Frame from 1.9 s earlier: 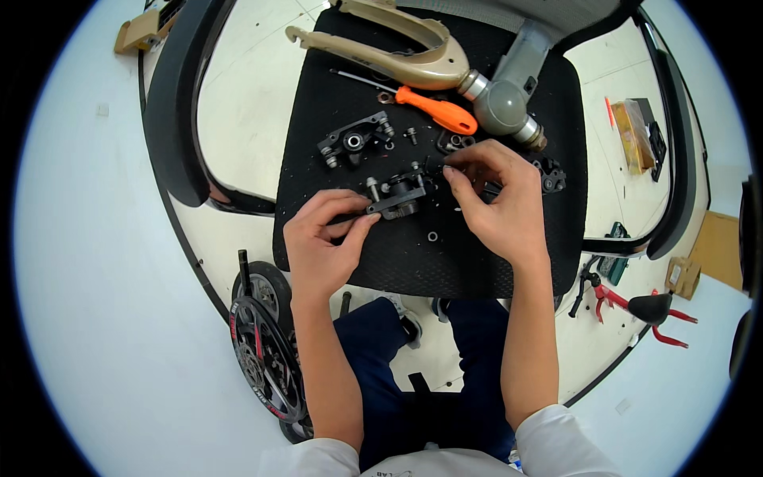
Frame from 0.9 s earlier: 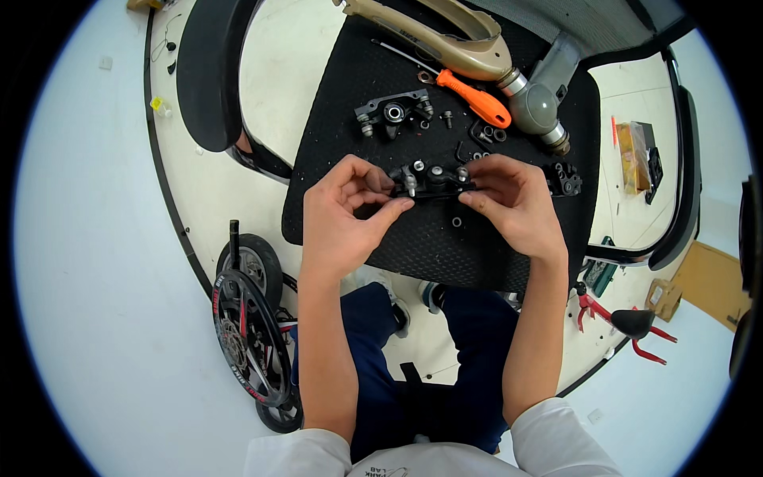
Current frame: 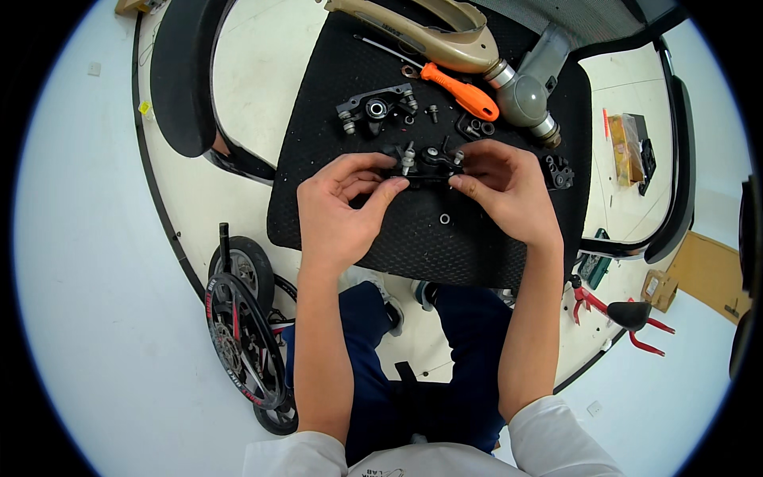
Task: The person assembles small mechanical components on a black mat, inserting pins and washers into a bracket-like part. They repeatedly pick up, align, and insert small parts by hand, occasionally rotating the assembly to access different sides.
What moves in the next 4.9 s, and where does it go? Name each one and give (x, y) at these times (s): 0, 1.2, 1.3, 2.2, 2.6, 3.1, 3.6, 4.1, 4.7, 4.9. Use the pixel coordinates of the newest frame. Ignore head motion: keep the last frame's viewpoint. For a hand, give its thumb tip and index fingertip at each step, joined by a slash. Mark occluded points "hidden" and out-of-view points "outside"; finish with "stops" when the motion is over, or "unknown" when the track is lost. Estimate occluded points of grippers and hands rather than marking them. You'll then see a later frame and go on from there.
black brake caliper with mounting bracket: (427, 166) (437, 175) (437, 175) (433, 172) (434, 169) (438, 172) (421, 181) (425, 180) (445, 191) (444, 195)
long silver bolt: (408, 159) (430, 163) (430, 164) (422, 170) (422, 158) (420, 160) (419, 164) (423, 158) (435, 135) (454, 100)
left hand: (400, 184)/(390, 164) (412, 188)/(406, 168) (411, 188)/(405, 168) (413, 187)/(407, 167) (412, 188)/(406, 168) (409, 197)/(401, 178) (404, 206)/(385, 184) (412, 212)/(396, 189) (412, 220)/(412, 206) (409, 230)/(412, 224)
right hand: (455, 177)/(460, 156) (438, 167)/(441, 152) (439, 166)/(444, 152) (425, 169)/(439, 154) (429, 165)/(452, 154) (467, 139)/(466, 125) (425, 148)/(430, 136) (433, 151)/(434, 144) (450, 133)/(450, 129) (462, 104)/(450, 87)

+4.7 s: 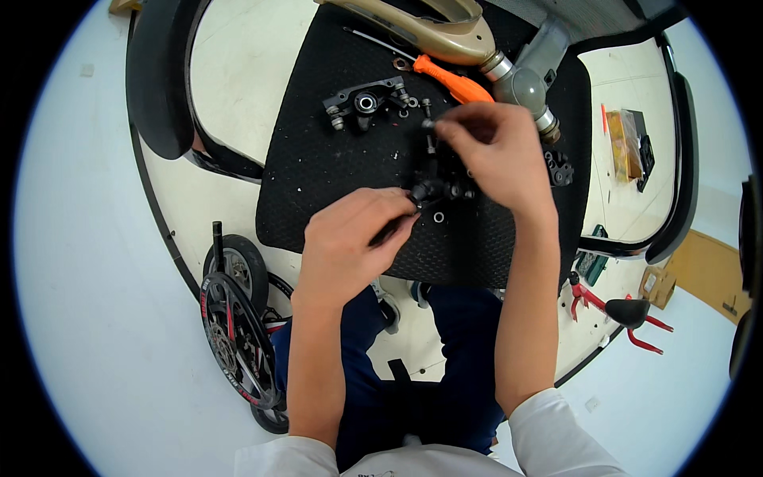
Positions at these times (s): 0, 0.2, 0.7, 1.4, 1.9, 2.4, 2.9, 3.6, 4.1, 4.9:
black brake caliper with mounting bracket: (439, 187) (440, 193) (413, 218) (415, 227) (424, 207) (456, 194) (456, 197) (439, 194) (422, 177) (429, 177)
long silver bolt: (429, 129) (448, 92) (403, 160) (415, 194) (422, 217) (469, 190) (463, 191) (486, 171) (453, 212) (462, 204)
left hand: (405, 218)/(404, 204) (402, 228)/(405, 222) (393, 234)/(389, 218) (406, 237)/(404, 219) (409, 226)/(407, 212) (444, 211)/(439, 193) (442, 208)/(438, 194) (415, 210)/(407, 200) (404, 201)/(402, 193) (412, 226)/(408, 208)
right hand: (444, 127)/(444, 123) (457, 96)/(444, 78) (409, 169)/(399, 151) (419, 223)/(417, 205) (442, 222)/(433, 209) (478, 188)/(485, 181) (474, 195)/(467, 178) (494, 157)/(496, 156) (461, 215)/(459, 202) (453, 214)/(450, 189)

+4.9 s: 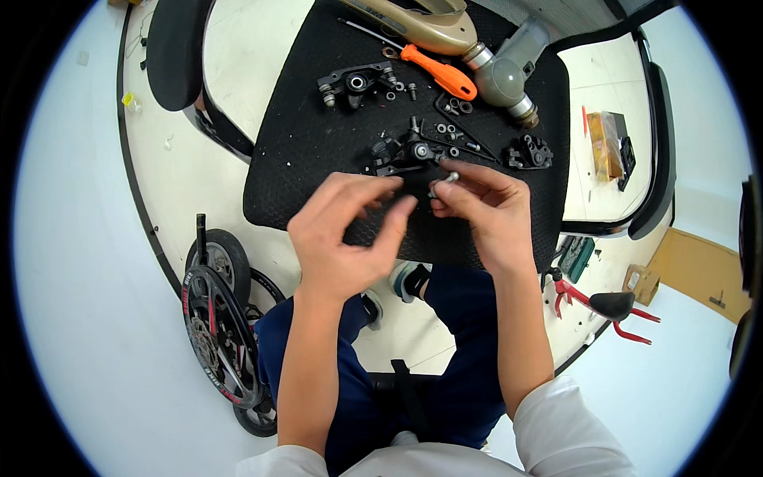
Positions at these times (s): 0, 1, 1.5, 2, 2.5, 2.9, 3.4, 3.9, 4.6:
long silver bolt: (446, 181) (385, 180) (536, 132) (531, 124) (520, 125) (526, 128) (501, 145) (474, 149) (494, 137)
small silver washer: (451, 129) (451, 129) (451, 129) hidden hidden hidden (476, 150) (367, 136) hidden
left hand: (398, 200)/(395, 179) (382, 188)/(381, 163) (448, 166)/(443, 152) (433, 135)/(430, 128) (443, 139)/(428, 129) (448, 135)/(439, 132) (471, 159)/(467, 140) (376, 146)/(362, 135) (388, 91)/(388, 78)
right hand: (438, 190)/(435, 168) (400, 182)/(388, 162) (553, 136)/(543, 129) (548, 129)/(536, 121) (539, 129)/(525, 117) (545, 135)/(532, 113) (517, 147)/(509, 133) (486, 147)/(480, 133) (507, 135)/(501, 124)

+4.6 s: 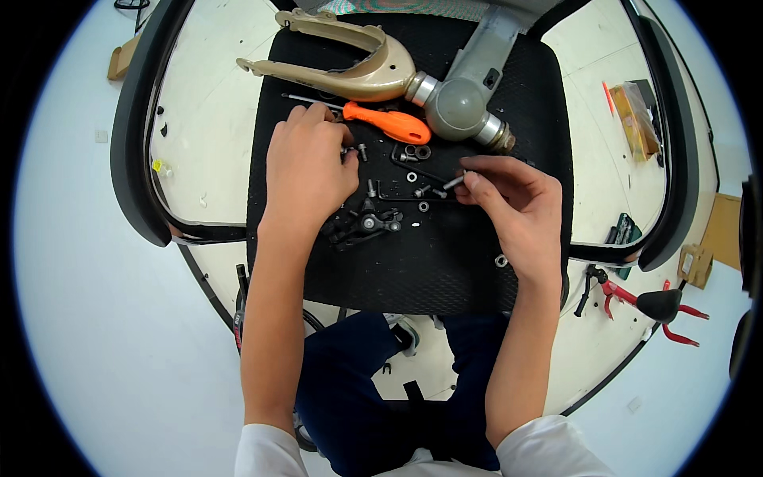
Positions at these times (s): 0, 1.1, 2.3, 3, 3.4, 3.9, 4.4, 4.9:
long silver bolt: (454, 182) (382, 213) (426, 167) (453, 148) (419, 179) (408, 172) (423, 159) (362, 205)
small silver washer: hidden (339, 186) (339, 186) (345, 183) (407, 184) hidden hidden hidden
left hand: (348, 153)/(345, 140) (385, 218)/(375, 196) (346, 241)/(331, 225) (341, 186)/(331, 173) (403, 195)/(402, 175) (368, 186)/(356, 162) (341, 246)/(330, 238) (351, 242)/(343, 221)
right hand: (468, 177)/(463, 163) (400, 210)/(393, 192) (438, 165)/(438, 157) (465, 149)/(467, 140) (436, 173)/(429, 159) (423, 164)/(419, 153) (435, 154)/(434, 139) (369, 199)/(366, 186)

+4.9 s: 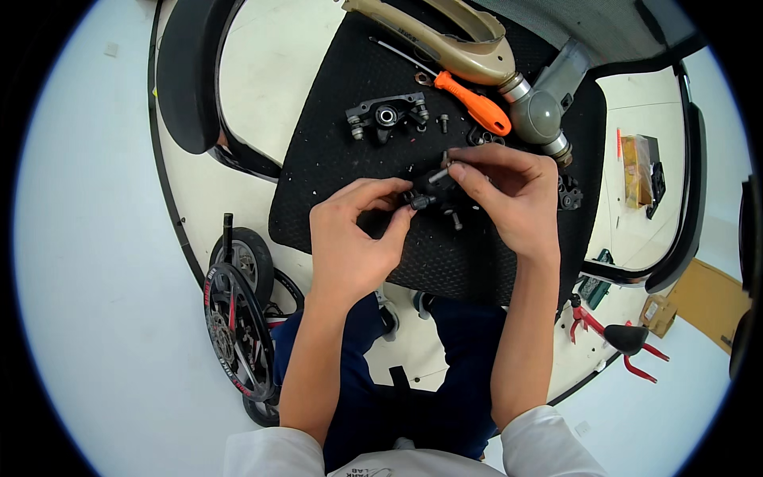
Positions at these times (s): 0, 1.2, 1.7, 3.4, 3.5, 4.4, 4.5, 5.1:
black brake caliper with mounting bracket: (434, 196) (455, 198) (461, 194) stops
long silver bolt: (441, 174) (463, 184) (464, 181) (466, 181) (467, 180) (451, 182) (453, 179) (464, 166)
left hand: (405, 210)/(403, 186) (443, 200)/(449, 167) (448, 200)/(444, 156) (429, 183)/(433, 173) (418, 163)/(420, 150) (421, 190)/(429, 180) (423, 191)/(430, 181) (439, 176)/(440, 162)
right hand: (453, 170)/(450, 156) (469, 202)/(466, 179) (470, 192)/(466, 163) (475, 191)/(480, 169) (474, 191)/(479, 170) (458, 191)/(462, 169) (461, 189)/(465, 167) (467, 173)/(473, 157)

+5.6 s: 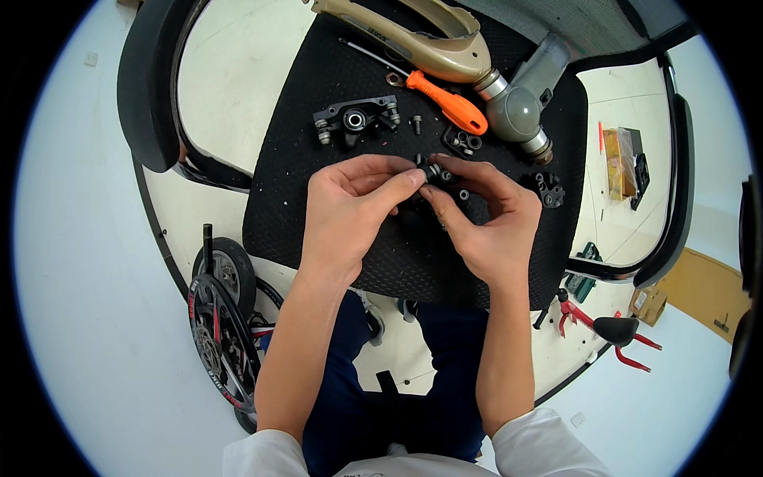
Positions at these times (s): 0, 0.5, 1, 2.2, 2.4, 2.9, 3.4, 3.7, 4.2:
black brake caliper with mounting bracket: (432, 186) (431, 191) (425, 194) (417, 198) (420, 197) (419, 201) (424, 202) stops
long silver bolt: (436, 173) (436, 173) (415, 180) (415, 186) (418, 188) (420, 192) (423, 195) (423, 197) (422, 183)
left hand: (417, 177)/(416, 168) (414, 196)/(411, 172) (398, 195)/(401, 177) (404, 205)/(384, 170) (404, 207)/(397, 178) (403, 207)/(403, 182) (404, 211)/(405, 191) (395, 207)/(399, 194) (394, 204)/(396, 191)
right hand: (433, 189)/(442, 163) (443, 186)/(446, 164) (433, 186)/(431, 167) (437, 193)/(433, 178) (441, 196)/(435, 179) (436, 205)/(424, 185) (457, 201)/(434, 179) (450, 194)/(436, 179) (441, 182)/(428, 170)

